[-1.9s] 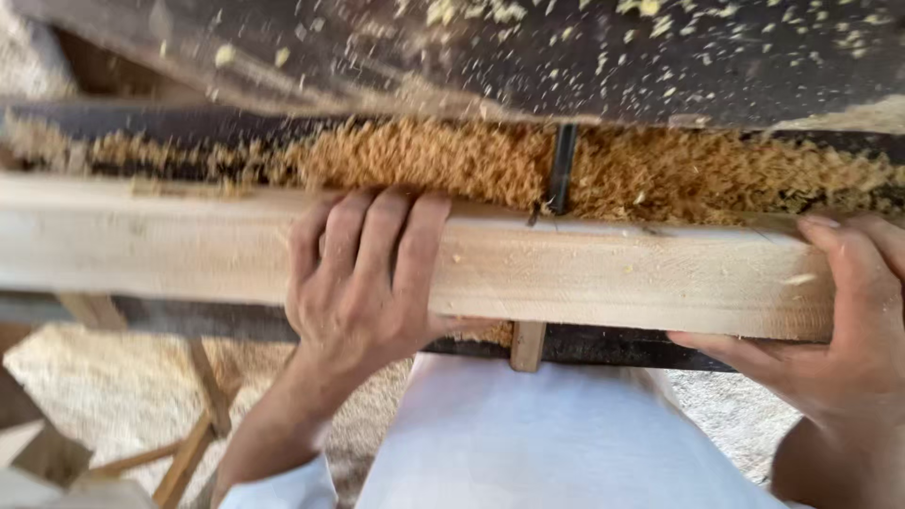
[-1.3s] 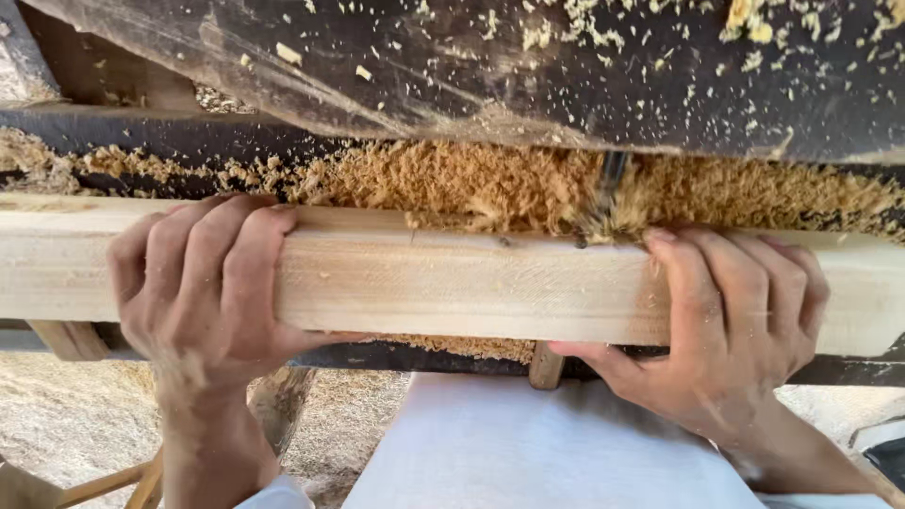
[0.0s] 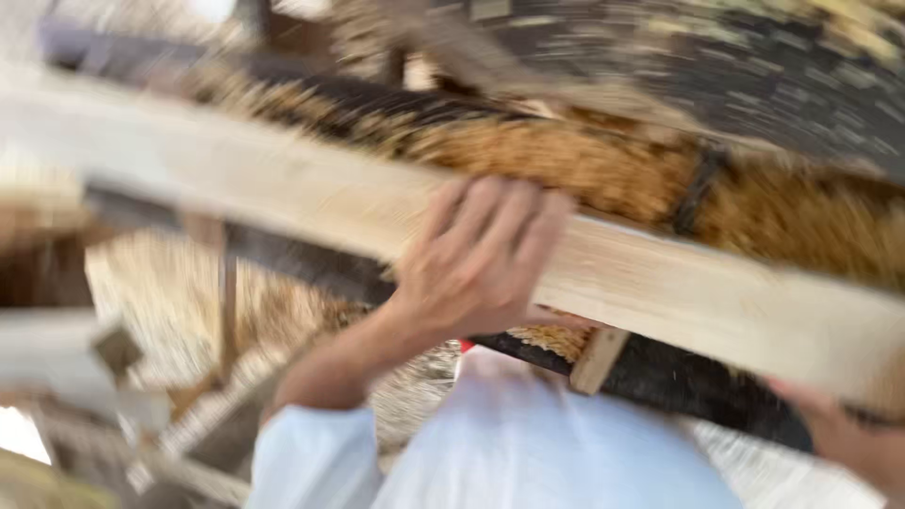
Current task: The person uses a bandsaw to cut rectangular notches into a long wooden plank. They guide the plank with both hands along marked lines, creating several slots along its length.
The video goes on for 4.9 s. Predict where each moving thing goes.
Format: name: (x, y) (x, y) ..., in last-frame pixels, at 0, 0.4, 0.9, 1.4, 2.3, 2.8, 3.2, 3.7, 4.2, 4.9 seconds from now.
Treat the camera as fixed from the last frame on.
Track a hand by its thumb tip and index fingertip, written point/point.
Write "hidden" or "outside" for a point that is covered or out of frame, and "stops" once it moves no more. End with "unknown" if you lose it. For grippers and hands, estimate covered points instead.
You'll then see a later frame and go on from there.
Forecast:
long pale wooden plank: (424, 226) (463, 178) (420, 235) (493, 282) (459, 270) (455, 265) (460, 262) (467, 235) (474, 269) (468, 280)
left hand: (596, 312)/(552, 184) (483, 253)/(413, 115) (534, 288)/(541, 277) (533, 344)/(483, 243) (453, 225)/(447, 221) (472, 264)/(435, 220) (464, 246)/(431, 218) (486, 235)/(437, 193) (490, 271)/(450, 226) (457, 234)/(445, 230)
right hand: (736, 360)/(806, 288) (683, 289)/(783, 233) (787, 406)/(904, 376) (757, 452)/(886, 425) outside outside outside outside outside outside

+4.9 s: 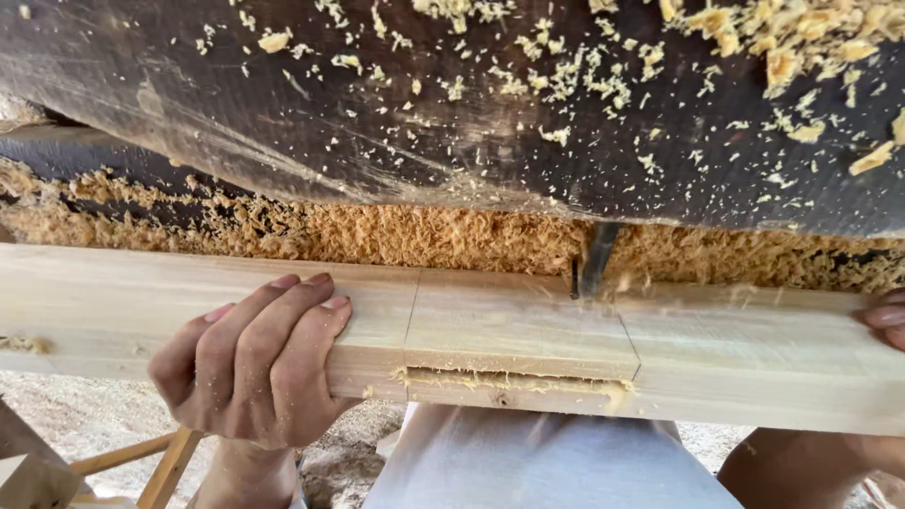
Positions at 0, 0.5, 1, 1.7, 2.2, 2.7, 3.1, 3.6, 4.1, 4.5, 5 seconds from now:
long pale wooden plank: (382, 334) (384, 335) (399, 340) (395, 321) (413, 343) (416, 332) (412, 339) (429, 337) (434, 327) (432, 290) (438, 335)
left hand: (343, 313)/(329, 309) (399, 347)/(338, 299) (382, 353)/(349, 317) (410, 323)/(349, 285) (400, 345)/(371, 316) (382, 313)/(373, 306) (424, 333)/(370, 291) (399, 326)/(392, 309) (387, 297)/(393, 300) (444, 311)/(384, 270) (409, 361)/(338, 332)
right hand: (849, 388)/(885, 332) outside unknown

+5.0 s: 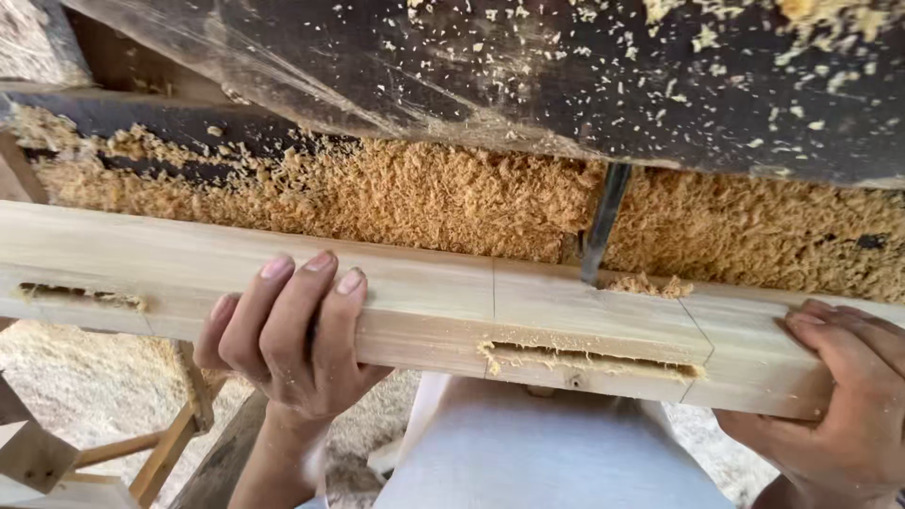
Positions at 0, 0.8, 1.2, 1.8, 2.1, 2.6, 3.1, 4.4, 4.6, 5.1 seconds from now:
long pale wooden plank: (445, 312) (448, 289) (453, 313) (465, 319) (462, 287) (471, 313) (474, 319) (488, 320) (493, 299) (497, 315)
left hand: (419, 328)/(353, 296) (424, 303)/(349, 269) (430, 327)/(365, 294) (420, 313)/(371, 289) (433, 298)/(369, 261) (435, 330)/(384, 301) (417, 310)/(386, 294) (422, 296)/(409, 291) (436, 285)/(407, 269) (463, 331)/(418, 299)
right hand: (720, 370)/(808, 312) (743, 368)/(829, 291) (734, 375)/(810, 328) (757, 421)/(818, 327) (750, 382)/(812, 313) (739, 400)/(827, 324) (764, 407)/(845, 320) (777, 388)/(833, 342) (779, 365)/(830, 322) (762, 385)/(846, 323)

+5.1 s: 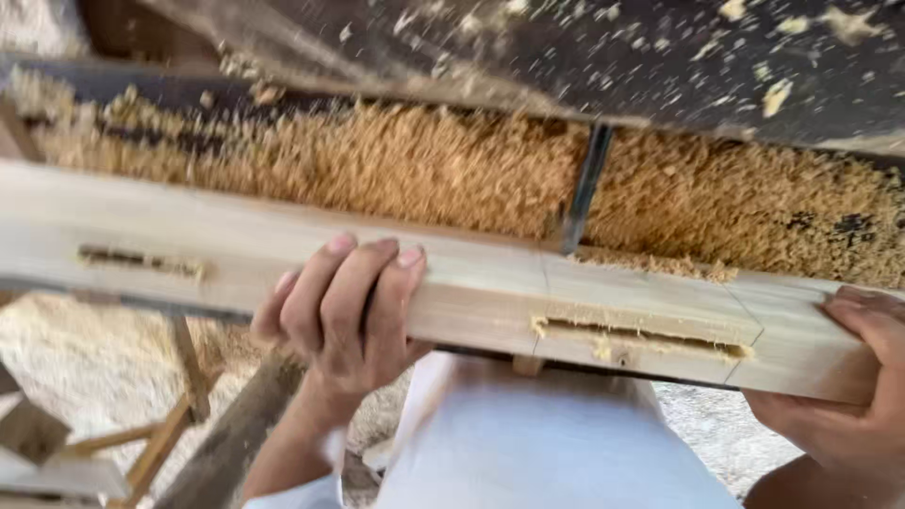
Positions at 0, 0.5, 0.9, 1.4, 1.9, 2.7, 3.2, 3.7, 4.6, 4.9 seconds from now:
long pale wooden plank: (488, 294) (493, 298) (498, 266) (503, 299) (511, 294) (506, 276) (494, 280) (484, 282) (480, 280) (466, 296)
left hand: (452, 303)/(409, 272) (428, 257)/(416, 259) (432, 254)/(413, 239) (450, 295)/(428, 278) (442, 266)/(434, 274) (476, 272)/(429, 232) (457, 288)/(429, 239) (464, 281)/(412, 246) (440, 264)/(404, 250) (438, 279)/(389, 251)
right hand: (750, 369)/(833, 306) (754, 392)/(828, 325) unknown

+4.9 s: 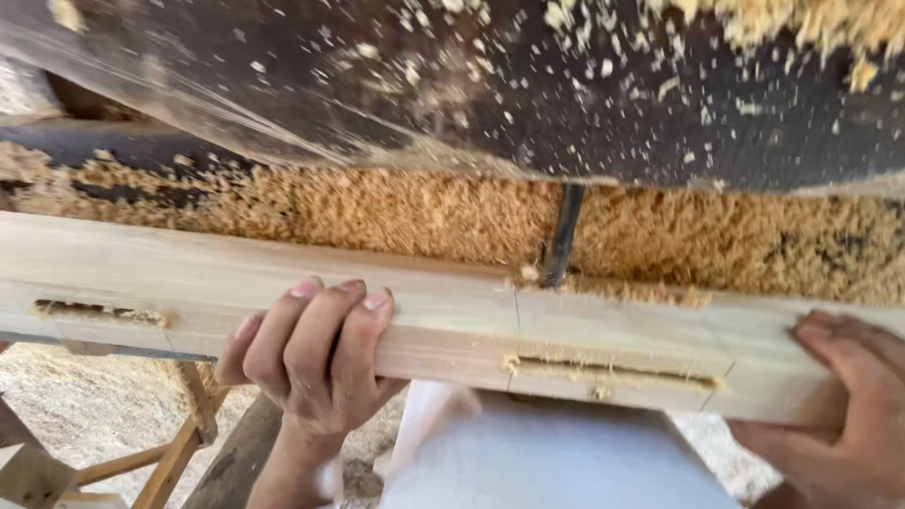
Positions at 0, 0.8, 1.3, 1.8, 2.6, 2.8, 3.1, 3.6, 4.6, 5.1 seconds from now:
long pale wooden plank: (460, 324) (429, 287) (393, 295) (375, 308) (332, 293) (330, 295) (343, 290) (439, 286) (392, 284) (406, 278)
left hand: (428, 316)/(377, 289) (390, 317)/(343, 282) (373, 308)/(309, 273) (347, 294)/(284, 275) (313, 283)/(236, 275) (312, 286)/(236, 275) (344, 303)/(262, 268) (405, 285)/(359, 258) (320, 255)/(298, 252) (400, 255)/(334, 238)
right hand: (732, 366)/(807, 303) (716, 367)/(800, 303) (680, 364)/(766, 300) (659, 344)/(742, 301) (616, 352)/(708, 293) (631, 350)/(721, 296) (661, 320)/(739, 284) (736, 338)/(814, 281) (679, 334)/(752, 285) (694, 327)/(766, 276)

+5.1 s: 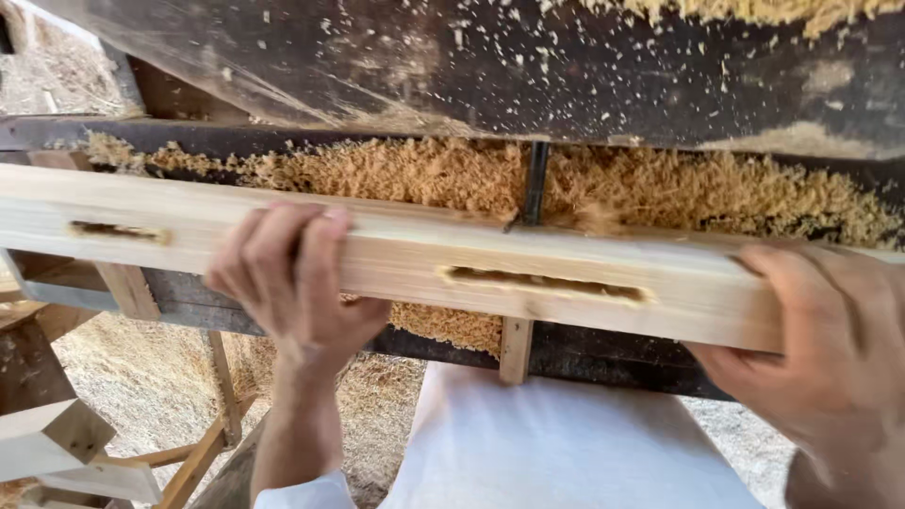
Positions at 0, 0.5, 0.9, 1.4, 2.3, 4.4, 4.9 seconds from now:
long pale wooden plank: (403, 254) (460, 281) (357, 276) (387, 231) outside (249, 428) (367, 465)
left hand: (401, 237)/(344, 216) (381, 237)/(379, 249) (329, 275)/(280, 251) (340, 227)/(279, 203) (112, 499)/outside outside/(86, 440) outside/(95, 494)
right hand: (673, 314)/(741, 264) (705, 337)/(782, 282) (693, 325)/(787, 288) (701, 341)/(749, 271) outside (536, 338)/(509, 179) (628, 411)/(640, 295)

